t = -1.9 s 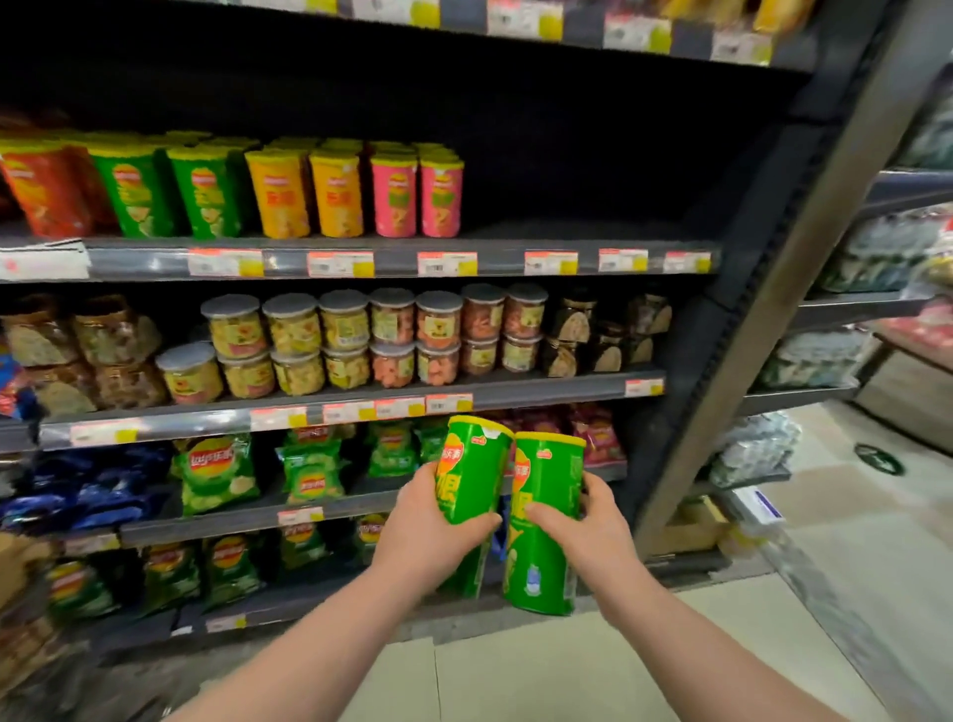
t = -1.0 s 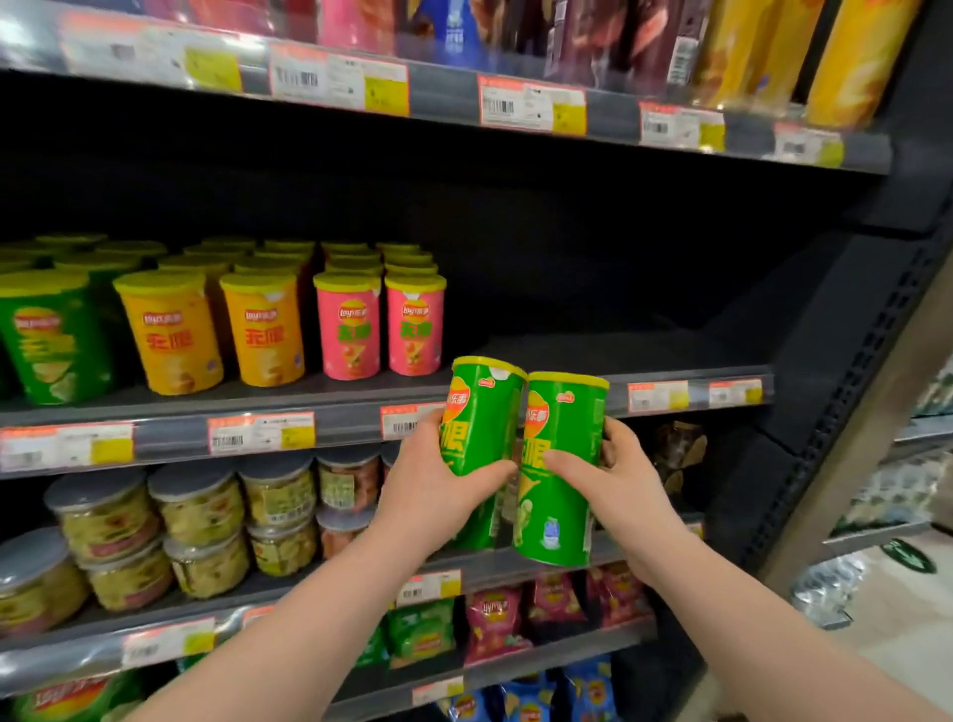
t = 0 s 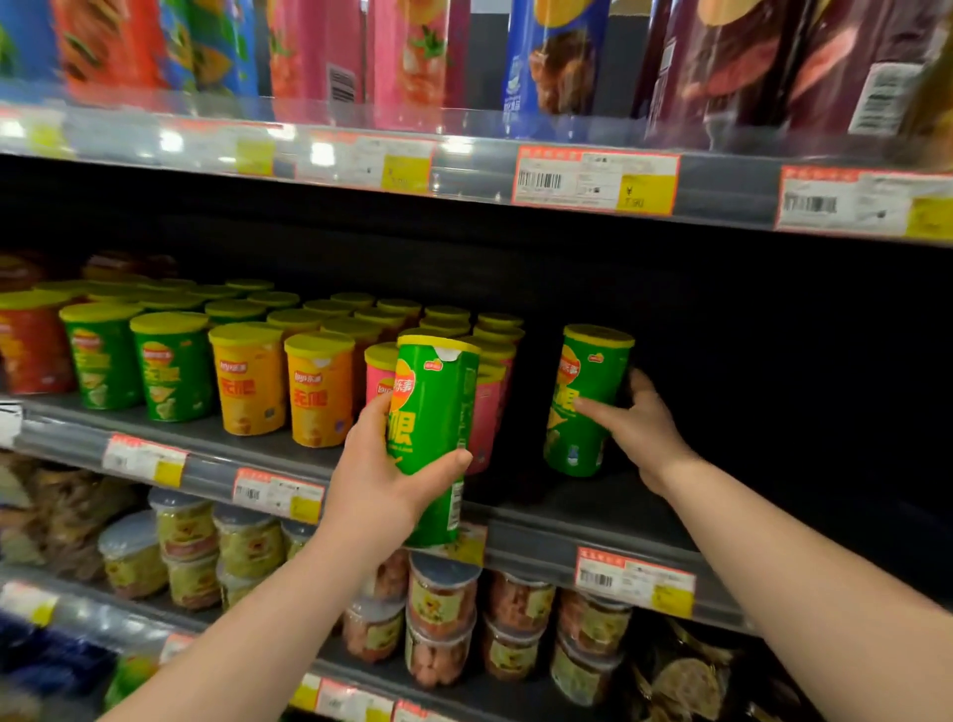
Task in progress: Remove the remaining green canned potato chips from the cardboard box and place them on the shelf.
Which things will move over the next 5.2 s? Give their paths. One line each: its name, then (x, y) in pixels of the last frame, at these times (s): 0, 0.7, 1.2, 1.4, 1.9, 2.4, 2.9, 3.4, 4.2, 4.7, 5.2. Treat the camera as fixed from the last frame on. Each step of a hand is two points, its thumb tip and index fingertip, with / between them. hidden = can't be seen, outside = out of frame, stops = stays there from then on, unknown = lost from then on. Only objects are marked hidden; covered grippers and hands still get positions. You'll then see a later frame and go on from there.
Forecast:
green Lay's chip can: (585, 400) (561, 377) stops
green Lay's chip can: (430, 439) (419, 438) (482, 432) (533, 419) (627, 402) (620, 387) (612, 380) stops
left hand: (470, 453)/(417, 393) (453, 447)/(388, 384) (528, 454)/(463, 380) (572, 444)/(513, 371) (555, 546)/(531, 484) (542, 544)/(528, 477) (543, 540)/(531, 474) (542, 543)/(527, 483) (478, 699)/(480, 628) outside outside
right hand: (573, 400)/(605, 360) (554, 394)/(577, 365) (554, 391)/(548, 389) (514, 425)/(539, 388) (618, 410)/(645, 372) (604, 419)/(632, 381) (601, 410)/(625, 379) (594, 439)/(613, 406) (507, 675)/(526, 625) outside outside

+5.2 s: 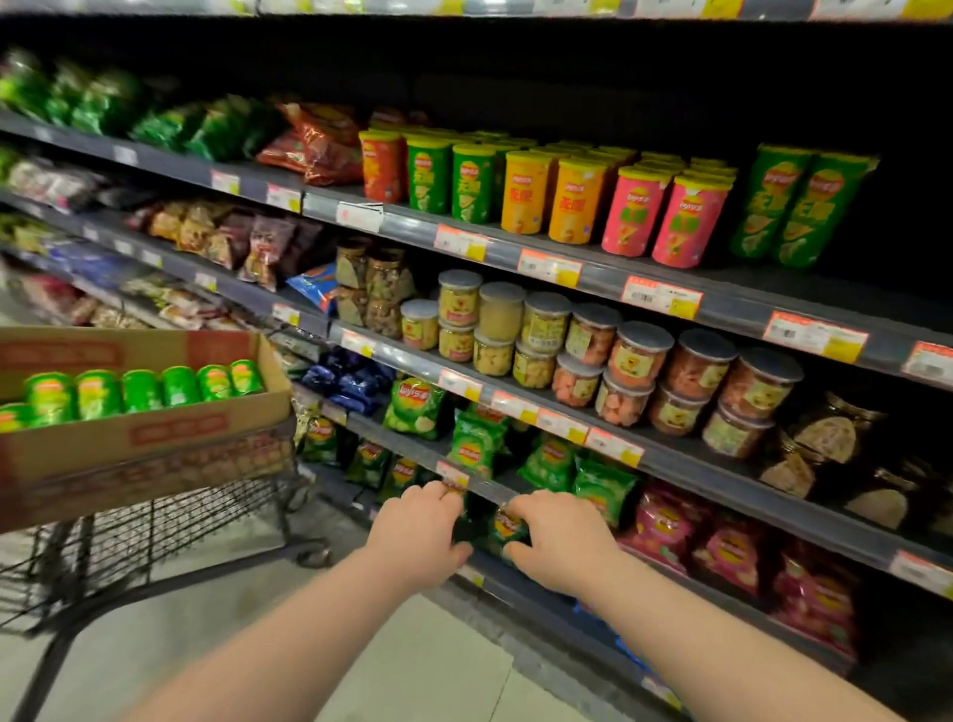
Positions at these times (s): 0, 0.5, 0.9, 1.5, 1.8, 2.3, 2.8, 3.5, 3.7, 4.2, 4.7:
green Lay's chip can: (98, 397) (98, 397) (98, 397) (98, 397) (98, 397) (98, 397) (98, 397) (92, 404) (92, 406) (85, 398) (131, 372)
green Lay's chip can: (51, 400) (51, 400) (51, 400) (51, 400) (51, 400) (51, 400) (51, 400) (51, 418) (51, 421) (44, 413) (90, 382)
left hand: (474, 539)/(456, 505) (291, 534)/(280, 509) (97, 519)/(93, 495) (2, 493)/outside (25, 431)/(11, 427) (47, 407)/(29, 402) (35, 399)/(25, 394) (65, 412)/(35, 420) (65, 415)/(37, 425) (58, 407)/(23, 414) (100, 377)/(79, 375)
right hand: (501, 537)/(502, 502) (327, 527)/(336, 498) (142, 505)/(168, 476) (55, 478)/(69, 459) (74, 429)/(82, 415) (104, 398)/(106, 391) (96, 394)/(109, 390) (76, 412)/(120, 400) (79, 413)/(119, 404) (72, 405)/(119, 391) (117, 376)/(162, 365)

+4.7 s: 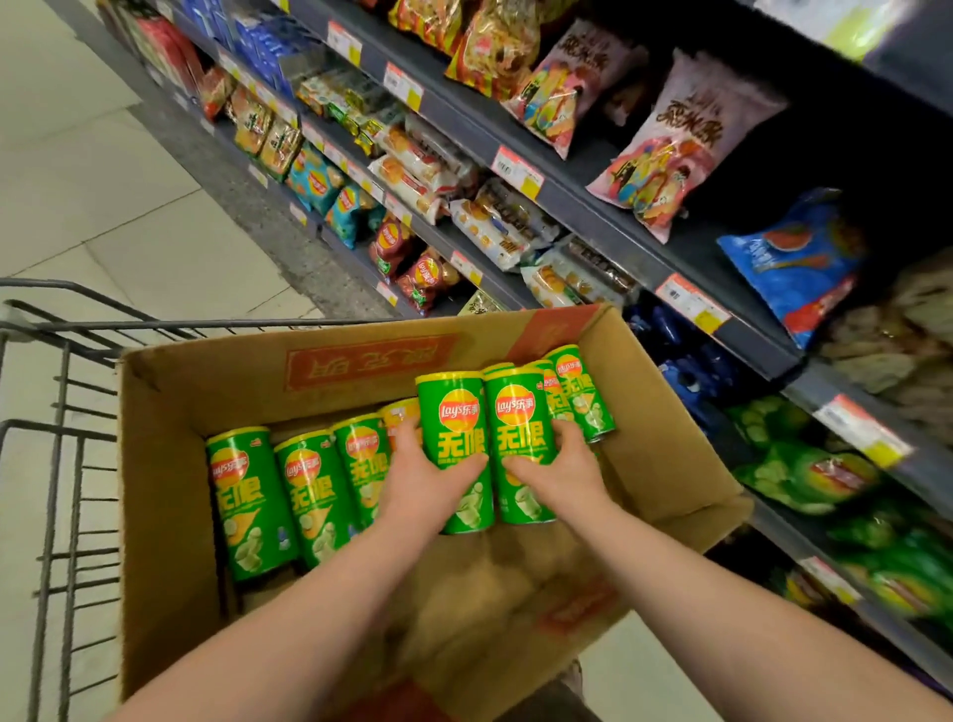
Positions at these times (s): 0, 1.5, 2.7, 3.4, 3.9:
green Lay's chip can: (456, 451) outside outside hidden hidden

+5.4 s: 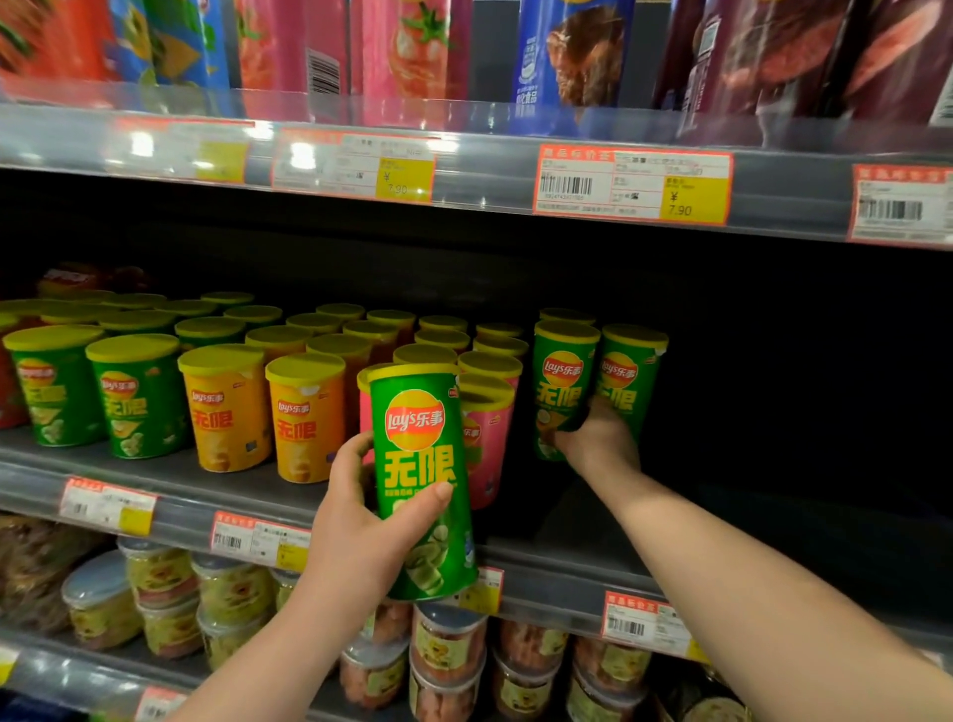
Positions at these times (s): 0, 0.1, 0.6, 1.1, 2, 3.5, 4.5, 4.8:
green Lay's chip can: (423, 479) (438, 478) (602, 455) (627, 425) (625, 401) (657, 411) hidden hidden
left hand: (460, 482)/(389, 424) (472, 495)/(406, 419) (636, 500)/(566, 386) (591, 590)/(566, 518) (598, 595)/(570, 520) (585, 609)/(544, 563) outside outside
right hand: (544, 426)/(573, 404) (549, 425)/(580, 399) (567, 467)/(596, 423) (596, 465)/(636, 423) (603, 438)/(638, 406) (577, 532)/(569, 484) outside outside

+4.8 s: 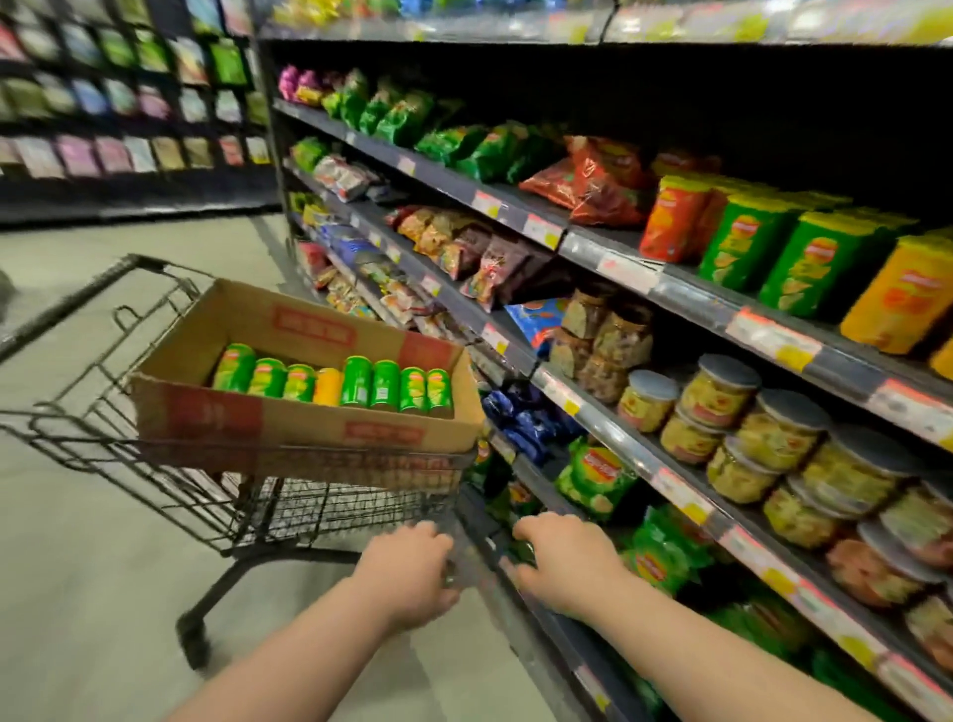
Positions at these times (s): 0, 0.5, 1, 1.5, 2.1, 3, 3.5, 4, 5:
green Lay's chip can: (384, 384) (384, 384) (384, 384) (384, 384) (384, 384) (378, 386) (397, 376) (455, 365) outside
green Lay's chip can: (356, 381) (356, 381) (356, 381) (356, 381) (356, 381) (349, 391) (365, 372) (425, 352) (646, 682)
left hand: (463, 586)/(445, 552) (341, 564)/(333, 535) (374, 428)/(358, 418) (372, 401)/(360, 387) (345, 379)/(341, 368) (359, 391)/(343, 397) (374, 375)/(362, 373) (436, 355)/(427, 354) (662, 716)/(661, 650)
right hand: (508, 555)/(513, 525) (406, 528)/(407, 511) (410, 414)/(409, 402) (415, 389)/(412, 384) (385, 377)/(393, 375) (368, 388)/(394, 388) (390, 373)/(415, 376) (445, 368)/(468, 364) outside

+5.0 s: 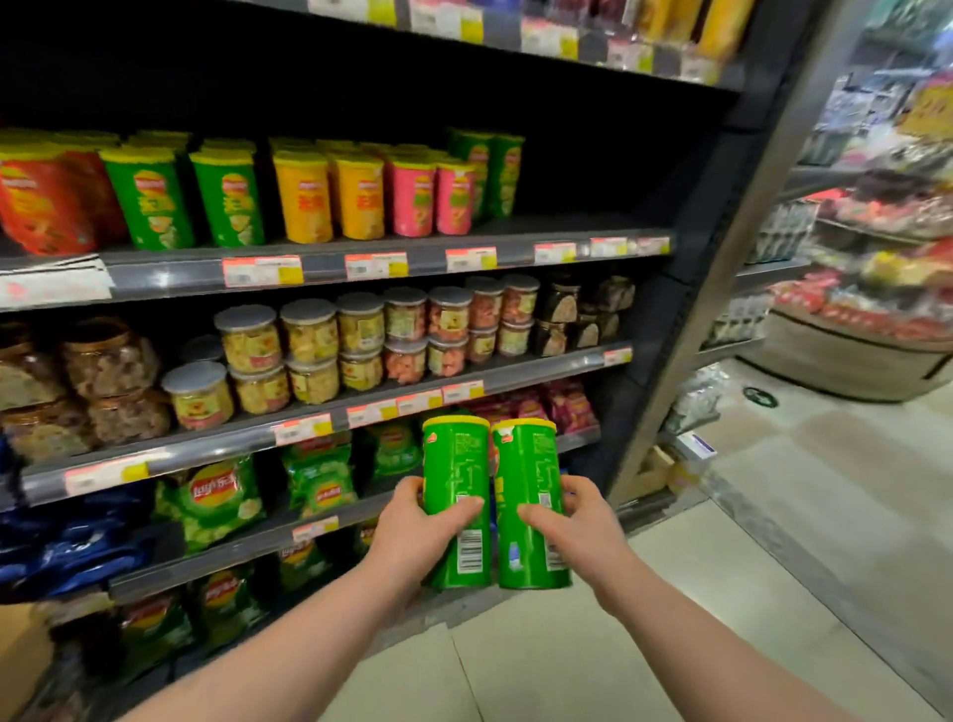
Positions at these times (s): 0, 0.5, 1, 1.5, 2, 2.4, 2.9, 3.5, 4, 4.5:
green Lay's chip can: (530, 503) (629, 408) (587, 290) (539, 187) (494, 186) (495, 184) (492, 182) (500, 174) (532, 155) (532, 155)
green Lay's chip can: (457, 502) (563, 403) (534, 303) (488, 250) (477, 231) (478, 231) (477, 231) (489, 218) (532, 182) (527, 191)
left hand: (479, 499)/(442, 483) (587, 402)/(553, 392) (550, 298)/(523, 293) (503, 244)/(477, 238) (489, 225)/(468, 219) (491, 226)/(469, 220) (487, 226)/(468, 220) (501, 214)/(480, 207) (548, 210)/(505, 177) (523, 259)/(501, 244)
right hand: (517, 513)/(542, 485) (618, 412)/(640, 395) (579, 292)/(595, 283) (533, 194)/(546, 182) (498, 202)/(494, 186) (490, 208)/(496, 191) (483, 210)/(489, 193) (494, 191)/(496, 183) (528, 184)/(527, 168) (524, 207)/(534, 184)

